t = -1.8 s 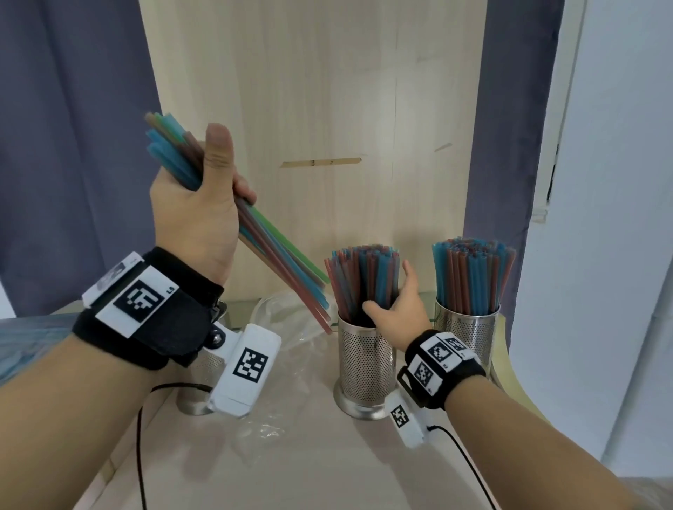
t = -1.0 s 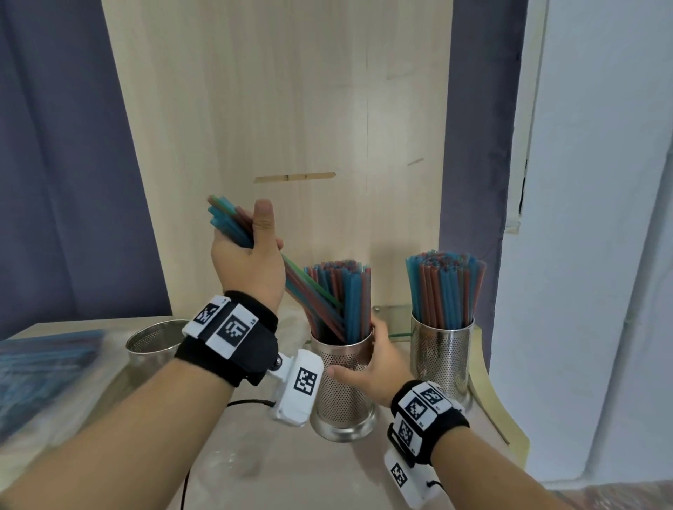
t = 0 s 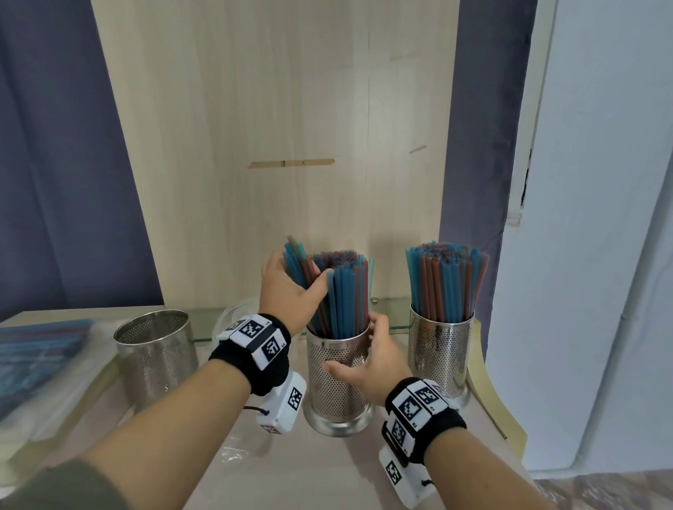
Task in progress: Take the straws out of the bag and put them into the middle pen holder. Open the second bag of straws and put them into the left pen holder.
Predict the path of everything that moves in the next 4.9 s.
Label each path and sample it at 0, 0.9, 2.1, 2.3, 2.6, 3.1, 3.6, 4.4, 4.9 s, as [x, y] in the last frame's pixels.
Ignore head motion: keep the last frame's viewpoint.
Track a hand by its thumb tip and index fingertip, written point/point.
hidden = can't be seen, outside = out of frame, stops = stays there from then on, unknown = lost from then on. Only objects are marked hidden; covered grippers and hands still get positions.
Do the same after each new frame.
perforated metal pen holder: [338, 381] [338, 379] [336, 379] [336, 379] [339, 387] [466, 446] [485, 418] stops
empty clear plastic bag: [240, 326] [240, 326] [237, 362] [239, 360] [242, 365] [250, 370] [257, 365] [262, 379] [292, 378]
left hand: [334, 269]/[308, 259] [277, 347]/[246, 308] [279, 394]/[257, 359] [278, 393]/[257, 359] [278, 394]/[256, 361] [276, 397]/[255, 362] [277, 399]/[242, 345] [263, 384]/[272, 357] [310, 398]/[302, 345]
right hand: [324, 366]/[358, 310] [324, 366]/[359, 310] [316, 306]/[358, 243] [314, 357]/[381, 293] [323, 368]/[369, 314] [459, 423]/[511, 364] [393, 438]/[463, 370] [278, 435]/[270, 388] [322, 363]/[317, 358]

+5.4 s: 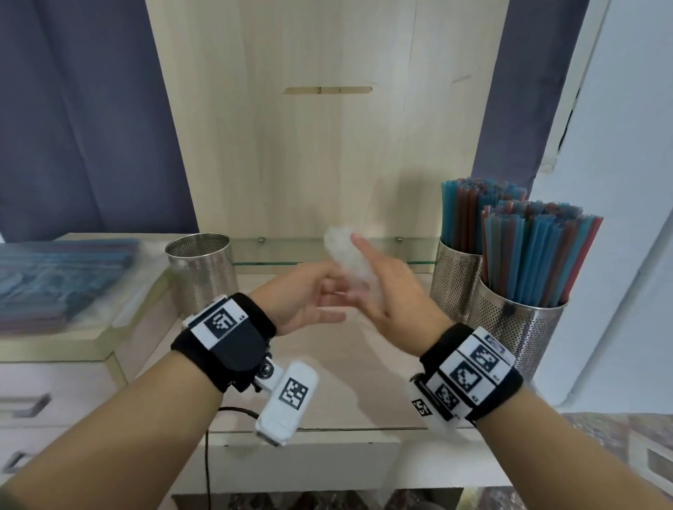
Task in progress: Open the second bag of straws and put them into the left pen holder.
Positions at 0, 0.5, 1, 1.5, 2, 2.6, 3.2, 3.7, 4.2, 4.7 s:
empty clear plastic bag: [350, 263] [346, 286] [316, 306] [333, 285] stops
perforated metal pen holder: [203, 273] [216, 295] [212, 286] [235, 288] [263, 294] [368, 304] [379, 306] [379, 306] [377, 305] [334, 299]
clear bag of straws: [68, 284] [68, 284] [68, 284] [68, 284] [68, 284] [68, 284] outside [119, 222] [262, 240] [221, 293]
left hand: [352, 272]/[363, 283] [231, 250]/[192, 222] [229, 260]/[173, 225] [255, 270]/[207, 222] [284, 283]/[239, 230] [213, 271]/[179, 237] [132, 283]/[139, 237] [187, 158]/[145, 98] [180, 104]/[125, 50] [228, 166]/[212, 155]
right hand: [344, 293]/[355, 231] [367, 291]/[354, 265] [331, 319]/[320, 282] [321, 314]/[333, 278] [304, 271]/[309, 244] [357, 274]/[391, 243] [364, 272]/[400, 244] [364, 274]/[399, 245] [365, 276]/[399, 246] [317, 237]/[337, 190]

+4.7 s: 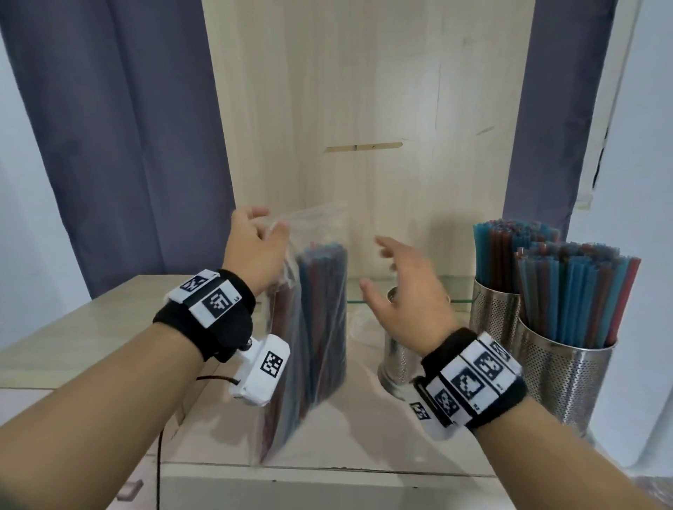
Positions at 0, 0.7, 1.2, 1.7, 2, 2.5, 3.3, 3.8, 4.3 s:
clear bag of straws: [307, 331] [305, 333] [307, 316] [300, 312] [307, 314] [308, 319] [306, 330] [309, 333] [314, 331]
left hand: [282, 219]/[269, 211] [316, 235]/[311, 244] [314, 216]/[320, 229] [322, 226]/[312, 245] [324, 235]/[302, 261] [318, 235]/[312, 263] [306, 239]/[301, 264] [303, 227]/[304, 239] [322, 226]/[321, 240]
right hand: [359, 279]/[376, 237] [343, 238]/[325, 242] [319, 213]/[321, 223] [323, 226]/[321, 234] [325, 243]/[321, 251] [318, 245]/[322, 256] [310, 253]/[307, 258] [322, 228]/[327, 232] [320, 238]/[317, 247]

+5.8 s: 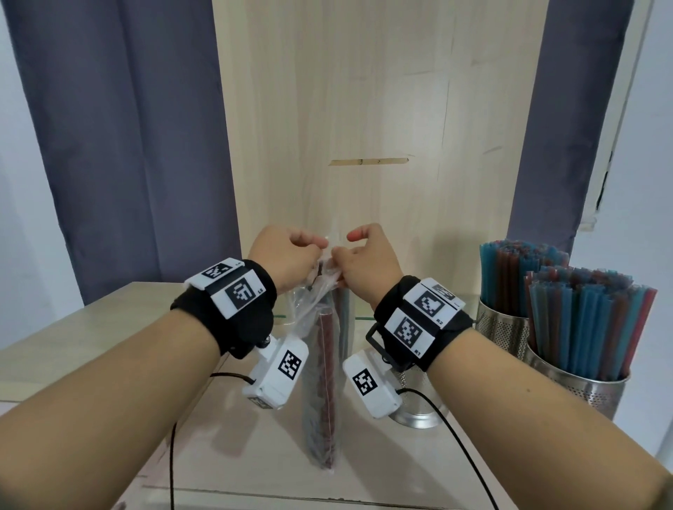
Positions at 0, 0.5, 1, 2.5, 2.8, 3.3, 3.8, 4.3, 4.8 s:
left hand: [314, 247]/[329, 245] [305, 247]/[313, 227] [306, 276]/[307, 249] [334, 355]/[299, 272] [324, 354]/[294, 253] [326, 390]/[310, 299] [333, 383]/[299, 292] [335, 373]/[287, 295] [329, 363]/[275, 295]
right hand: [334, 246]/[347, 238] [343, 257]/[342, 240] [336, 308]/[343, 291] [347, 343]/[355, 263] [338, 351]/[340, 265] [334, 375]/[319, 328] [307, 335]/[316, 285] [326, 311]/[334, 292] [330, 303]/[330, 302]

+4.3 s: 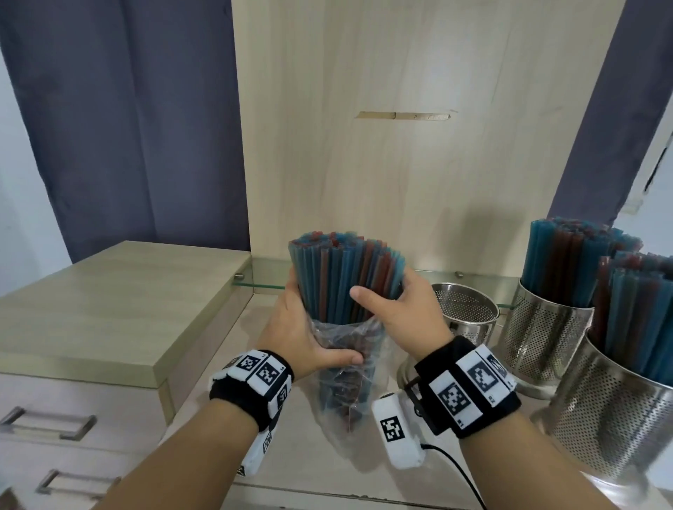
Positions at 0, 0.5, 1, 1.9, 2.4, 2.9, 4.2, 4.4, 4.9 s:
clear bag of straws: [343, 342] [337, 335] [334, 332] [336, 304] [333, 313] [339, 318] [332, 314] stops
bunch of red and blue straws: hidden [370, 275] [396, 239] [576, 164] [491, 246] [477, 266] [440, 264] stops
left hand: [360, 358]/[306, 266] [353, 346]/[291, 265] [349, 338]/[291, 265] [340, 287]/[296, 244] [340, 307]/[296, 283] [352, 312]/[307, 277] [356, 316]/[312, 276] [357, 319]/[312, 274] [347, 338]/[321, 268]
right hand: [354, 288]/[364, 266] [356, 279]/[356, 277] [392, 209]/[389, 214] [580, 110]/[592, 105] [468, 214]/[471, 212] [451, 254]/[460, 255] [326, 264]/[347, 251] [332, 255]/[368, 253] [342, 276]/[355, 251]

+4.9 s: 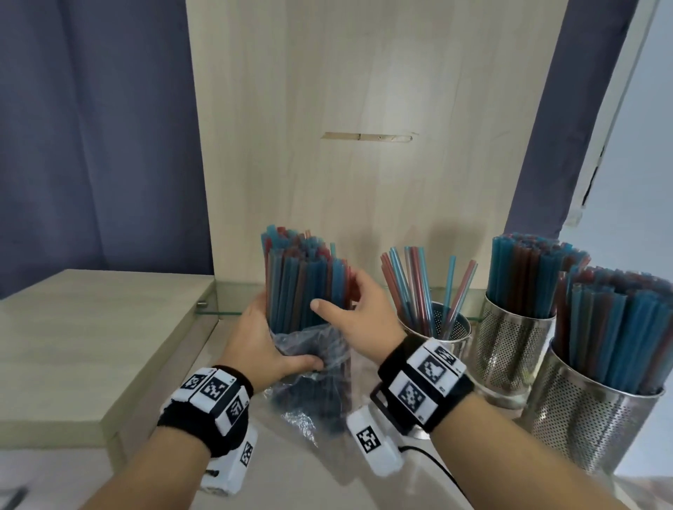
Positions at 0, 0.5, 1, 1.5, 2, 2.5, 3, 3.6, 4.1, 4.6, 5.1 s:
clear bag of straws: [308, 339] [312, 353] [310, 348] [310, 347] [312, 347] [311, 347] [309, 346] [308, 345] [308, 341] [307, 345] [305, 346]
bunch of mostly blue straws: hidden [359, 282] [379, 246] [494, 175] [442, 267] [431, 284] [431, 284] [437, 282] [443, 283] stops
left hand: [323, 367]/[292, 293] [326, 374]/[292, 311] [325, 366]/[284, 317] [324, 368]/[284, 317] [325, 369]/[285, 317] [326, 369]/[285, 317] [325, 370]/[285, 318] [324, 369]/[285, 317] [324, 370]/[286, 318] [324, 370]/[289, 314] [322, 368]/[281, 294]
right hand: [314, 302]/[326, 274] [338, 283]/[339, 279] [379, 201]/[378, 195] [519, 100]/[525, 92] [428, 239]/[426, 237] [422, 253]/[458, 207] [392, 290]/[468, 226] [420, 259]/[427, 260] [374, 327]/[396, 279] [305, 308]/[362, 252] [310, 298]/[314, 296]

